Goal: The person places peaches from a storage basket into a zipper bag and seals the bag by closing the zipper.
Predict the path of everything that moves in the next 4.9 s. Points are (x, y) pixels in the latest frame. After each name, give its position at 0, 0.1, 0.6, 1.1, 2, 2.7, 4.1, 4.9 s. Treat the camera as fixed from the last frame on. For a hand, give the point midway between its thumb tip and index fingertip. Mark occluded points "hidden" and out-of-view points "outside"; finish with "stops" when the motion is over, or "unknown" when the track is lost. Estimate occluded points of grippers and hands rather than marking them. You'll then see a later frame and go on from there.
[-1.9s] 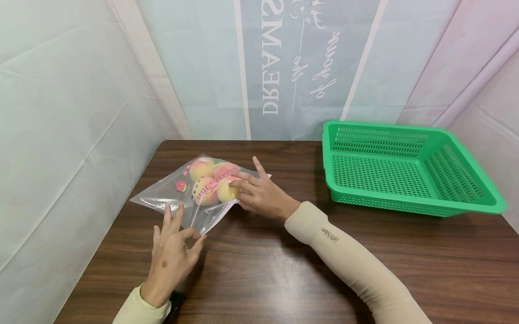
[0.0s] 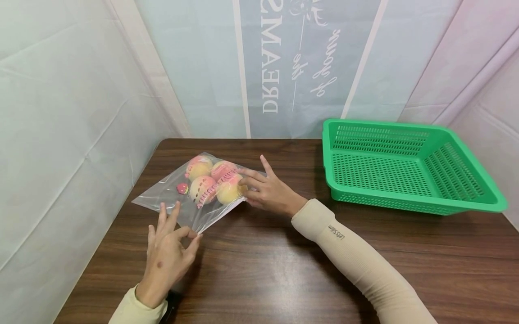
right hand: (249, 197) (249, 199) (251, 197) (250, 196) (253, 195) (256, 195) (259, 192) (262, 192)

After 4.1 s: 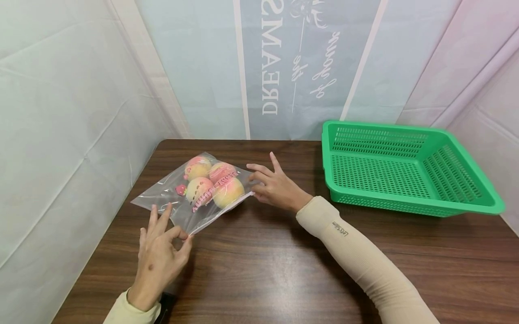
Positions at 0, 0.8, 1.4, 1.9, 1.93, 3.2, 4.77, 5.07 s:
left hand: (190, 246) (189, 244) (201, 236) (198, 233) (198, 233) unknown

